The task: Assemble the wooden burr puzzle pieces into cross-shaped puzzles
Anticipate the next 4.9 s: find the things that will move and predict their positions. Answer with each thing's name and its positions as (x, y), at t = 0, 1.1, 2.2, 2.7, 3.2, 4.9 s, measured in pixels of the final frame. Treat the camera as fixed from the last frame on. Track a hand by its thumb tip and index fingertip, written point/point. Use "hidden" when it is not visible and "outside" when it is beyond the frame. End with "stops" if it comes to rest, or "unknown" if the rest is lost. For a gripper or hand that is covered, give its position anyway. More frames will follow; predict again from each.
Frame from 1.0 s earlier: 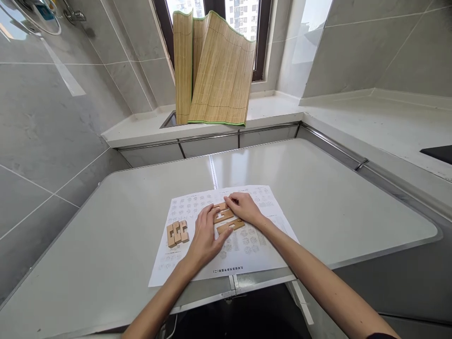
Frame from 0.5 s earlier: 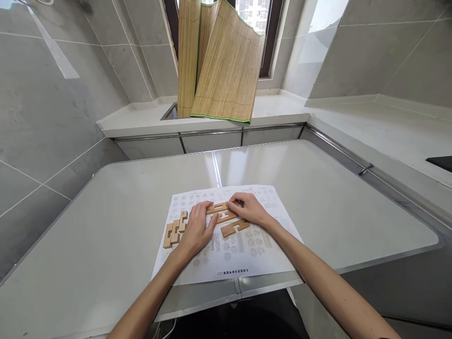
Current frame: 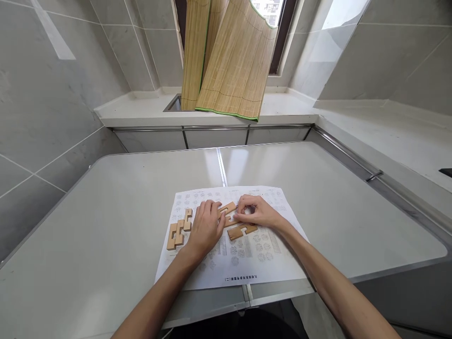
flat slotted wooden puzzle slat: (225, 209) (222, 204) (227, 202) (217, 197) (219, 198) (222, 200)
flat notched wooden puzzle slat: (231, 219) (244, 209) (237, 210) (229, 205) (231, 206) hidden
left hand: (223, 213)/(224, 209) (221, 205)/(221, 210) (226, 213)/(229, 197) (216, 205)/(217, 193) (218, 209)/(219, 193) (218, 210)/(223, 194)
right hand: (233, 217)/(241, 219) (237, 206)/(241, 214) (233, 205)/(233, 214) stops

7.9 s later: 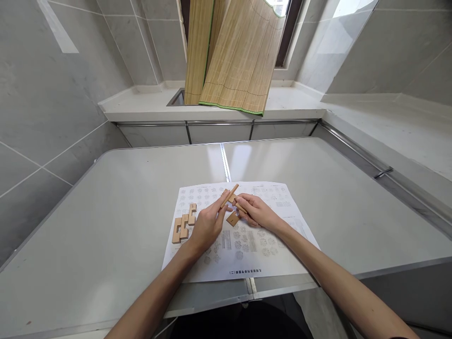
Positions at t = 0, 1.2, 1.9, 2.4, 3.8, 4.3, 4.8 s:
flat slotted wooden puzzle slat: (230, 196) (232, 197) (236, 195) (235, 200) (216, 197) (226, 200) (227, 202)
flat notched wooden puzzle slat: hidden (235, 201) (238, 200) (239, 202) (224, 202) (229, 208) (229, 210)
flat notched wooden puzzle slat: (234, 218) (234, 218) (234, 218) (234, 218) (240, 200) (238, 192) (235, 196)
left hand: (226, 207)/(230, 190) (229, 210)/(235, 192) (226, 204)/(227, 188) (228, 203)/(230, 204) (211, 190)/(217, 195) (223, 196)/(223, 200) (225, 197)/(225, 201)

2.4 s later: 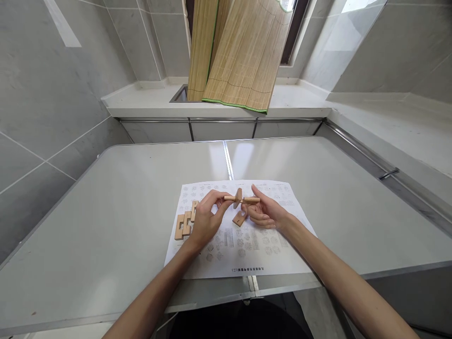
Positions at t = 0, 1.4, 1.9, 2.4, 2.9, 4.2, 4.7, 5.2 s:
flat slotted wooden puzzle slat: (238, 198) (219, 194) (230, 197) (230, 199) (237, 199) (237, 197) (261, 174) (273, 174)
flat notched wooden puzzle slat: (242, 200) (227, 200) (232, 205) (232, 207) (231, 206) (232, 202) (263, 178) (275, 178)
flat notched wooden puzzle slat: (240, 218) (244, 197) (243, 188) (240, 192) (232, 201) (229, 199) (261, 179) (273, 179)
left hand: (231, 200)/(233, 201) (215, 187)/(220, 192) (226, 193)/(226, 197) (229, 194)/(228, 198) (229, 197)/(229, 196) (224, 194)/(225, 193) (226, 196)/(228, 196) (226, 197)/(229, 200)
right hand: (249, 187)/(247, 213) (239, 206)/(245, 187) (244, 196)/(247, 183) (239, 205)/(243, 187) (231, 217)/(235, 193) (234, 214)/(238, 192) (256, 183)/(272, 176) (265, 179)/(283, 175)

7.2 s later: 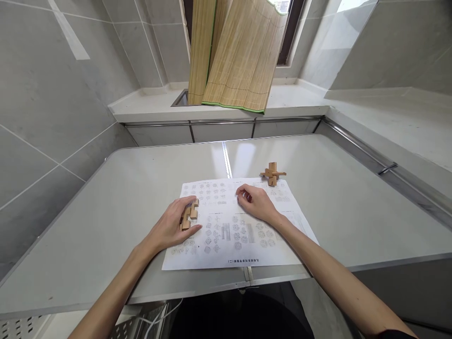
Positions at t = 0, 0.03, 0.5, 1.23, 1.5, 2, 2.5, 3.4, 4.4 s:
notched light wooden block: (186, 219) (186, 219) (188, 209) (214, 203) (224, 201) (217, 195) (221, 194) stops
notched light wooden block: (193, 212) (193, 212) (194, 205) (232, 199) (234, 198) (225, 203) (225, 203) (225, 203) hidden
notched light wooden block: (196, 203) (197, 203) (197, 197) (231, 192) (234, 191) (234, 193) (244, 185) (233, 189) (227, 196)
left hand: (199, 226)/(198, 200) (199, 225)/(198, 200) (203, 212)/(201, 196) (239, 209)/(237, 190) (239, 212)/(234, 186) (225, 208)/(220, 189) (226, 205)/(222, 184) (229, 207)/(225, 186) (230, 208)/(226, 188)
right hand: (242, 197)/(238, 198) (242, 197)/(238, 199) (243, 197)/(238, 197) (243, 194)/(239, 193) (239, 192)/(238, 191) (231, 202)/(233, 188) (246, 184)/(238, 177) (240, 192)/(232, 182) (233, 200)/(231, 196)

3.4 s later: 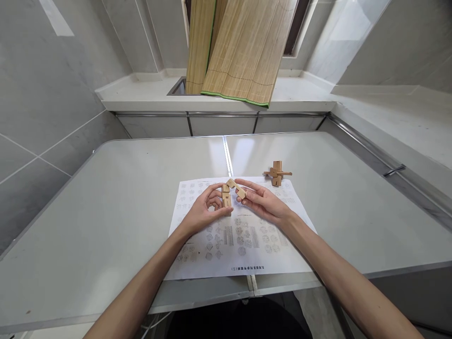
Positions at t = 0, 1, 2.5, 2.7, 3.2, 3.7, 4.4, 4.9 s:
notched light wooden block: (226, 196) (227, 196) (220, 189) (220, 189) (217, 186) (221, 190) (227, 197) (229, 199)
notched light wooden block: (229, 209) hidden (228, 209) (235, 205) (237, 190) (241, 192) (237, 195) (236, 198)
notched light wooden block: (237, 189) (230, 197) (219, 188) (219, 188) (216, 186) (220, 189) (226, 193) (225, 196)
left hand: (233, 210)/(227, 186) (234, 211)/(228, 188) (228, 200)/(220, 184) (227, 198)/(220, 184) (224, 195)/(217, 182) (229, 200)/(220, 184) (235, 209)/(226, 188) (236, 213)/(228, 191)
right hand: (245, 194)/(235, 182) (237, 202)/(234, 197) (228, 222)/(224, 210) (230, 214)/(229, 209) (240, 194)/(235, 184) (241, 192)/(241, 189) (235, 201)/(237, 195) (236, 202)/(235, 197)

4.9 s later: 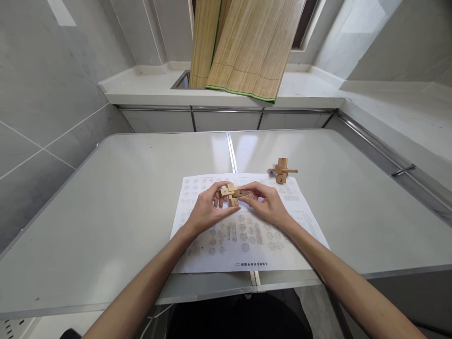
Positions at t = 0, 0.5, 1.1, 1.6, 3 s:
notched light wooden block: (232, 195) (232, 196) (234, 199) (235, 198) (266, 174)
notched light wooden block: (240, 194) (240, 194) (238, 197) (237, 197) (267, 176)
notched light wooden block: (229, 191) (228, 192) (229, 194) (230, 198) (265, 173)
right hand: (240, 197)/(239, 193) (240, 198)/(238, 194) (238, 201)/(237, 195) (241, 193)/(242, 203) (267, 169)/(270, 177)

